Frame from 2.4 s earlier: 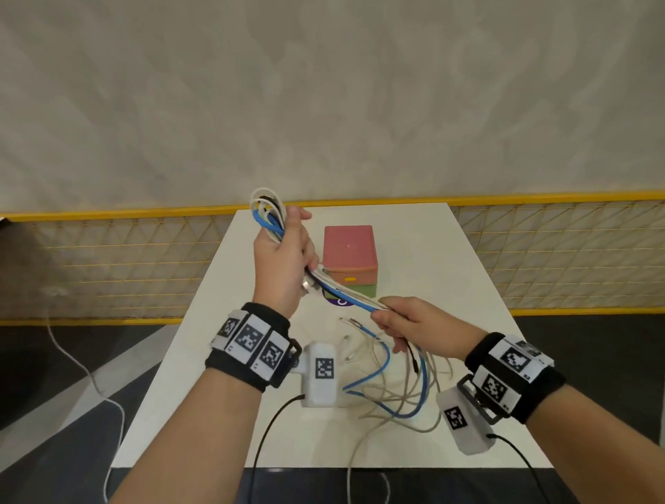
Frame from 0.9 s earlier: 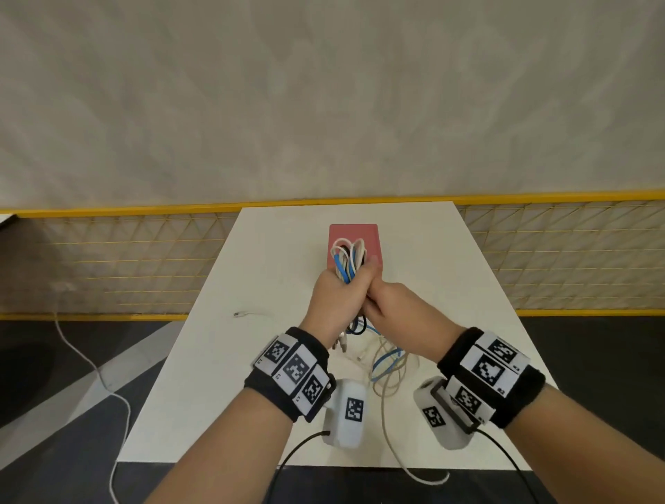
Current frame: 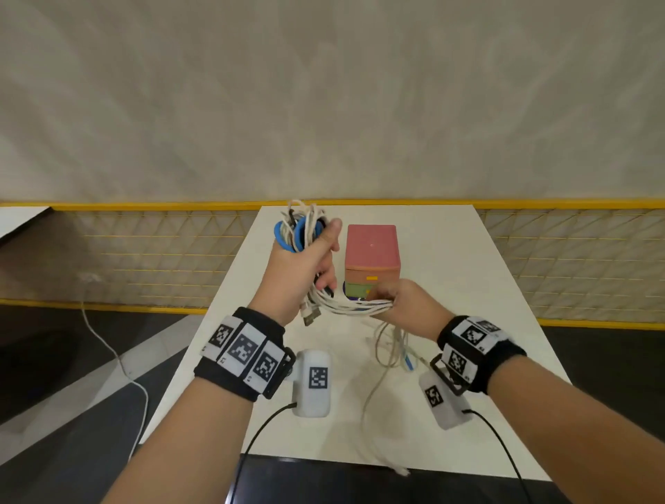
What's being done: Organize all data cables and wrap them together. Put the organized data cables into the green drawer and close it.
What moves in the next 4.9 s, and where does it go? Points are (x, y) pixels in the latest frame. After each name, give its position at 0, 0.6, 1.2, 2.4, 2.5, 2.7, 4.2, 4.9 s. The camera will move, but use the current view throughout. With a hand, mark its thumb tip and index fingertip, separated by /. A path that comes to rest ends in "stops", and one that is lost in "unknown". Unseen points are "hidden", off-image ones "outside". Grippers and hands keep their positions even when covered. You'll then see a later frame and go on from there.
bundle of white, blue and black data cables: (310, 260) (345, 290) (343, 293) (344, 309) (348, 317) (349, 321) (314, 269) (332, 312)
left hand: (338, 221)/(332, 248) (363, 287)/(356, 297) (377, 264)/(372, 282) (370, 290)/(354, 302) (381, 311)/(361, 317) (372, 325)/(359, 322) (338, 254)/(328, 252) (360, 313)/(358, 306)
right hand: (365, 312)/(365, 312) (369, 288)/(366, 274) (358, 299)/(350, 292) (375, 296)/(362, 274) (367, 298)/(358, 267) (366, 316)/(354, 273) (386, 322)/(372, 328) (350, 321)/(360, 285)

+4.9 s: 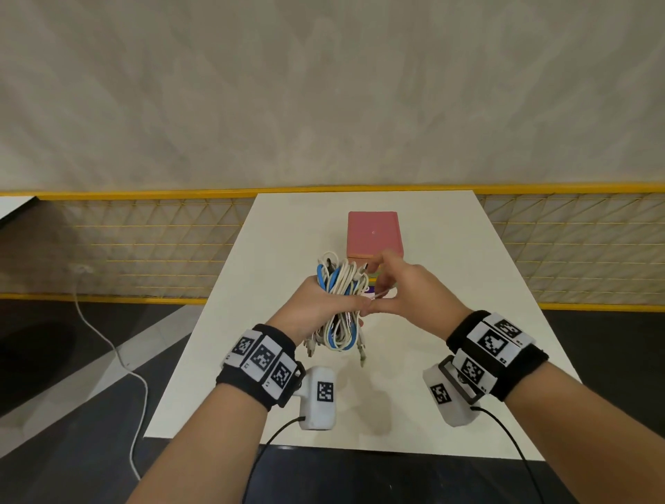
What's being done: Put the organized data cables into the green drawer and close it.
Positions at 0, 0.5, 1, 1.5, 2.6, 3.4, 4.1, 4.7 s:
bundle of white, blue and black data cables: (340, 302) (325, 301) (328, 298) (359, 267) (347, 266) (376, 282) stops
green drawer with yellow handle: (382, 277) (382, 277) (382, 277) (382, 277) (375, 299) stops
left hand: (369, 302)/(366, 296) (352, 305)/(342, 299) (345, 307)/(341, 296) (360, 284)/(361, 251) (354, 279)/(352, 252) (381, 297)/(372, 298) (375, 293)/(366, 283) (374, 291)/(366, 281)
right hand: (358, 310)/(368, 274) (362, 279)/(355, 286) (358, 281)/(341, 291) (406, 292)/(409, 278) (387, 308)/(407, 299) (390, 306)/(385, 272) (387, 305)/(385, 274) (394, 308)/(381, 274)

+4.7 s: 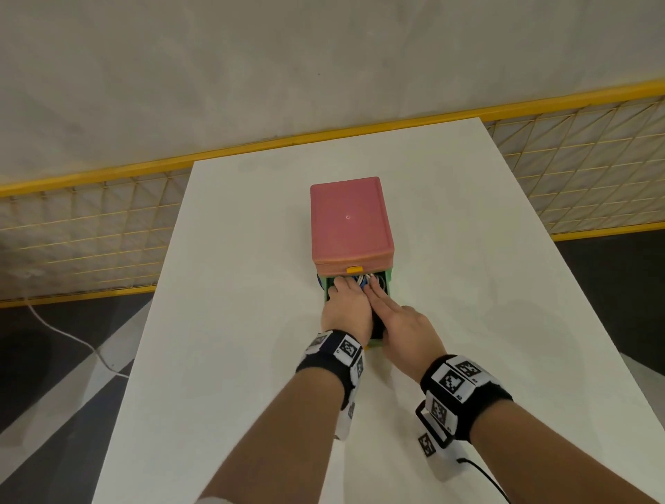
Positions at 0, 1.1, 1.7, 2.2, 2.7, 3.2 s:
green drawer with yellow handle: (364, 304) (364, 304) (364, 304) (364, 304) (361, 301) (358, 292)
left hand: (357, 300)/(346, 284) (355, 316)/(344, 284) (342, 333)/(351, 294) (328, 312)/(330, 315) (349, 288)/(341, 239) (335, 280)/(343, 239)
right hand: (387, 328)/(364, 282) (392, 327)/(355, 286) (400, 358)/(373, 317) (397, 361)/(376, 323) (386, 305)/(372, 292) (380, 313)/(365, 297)

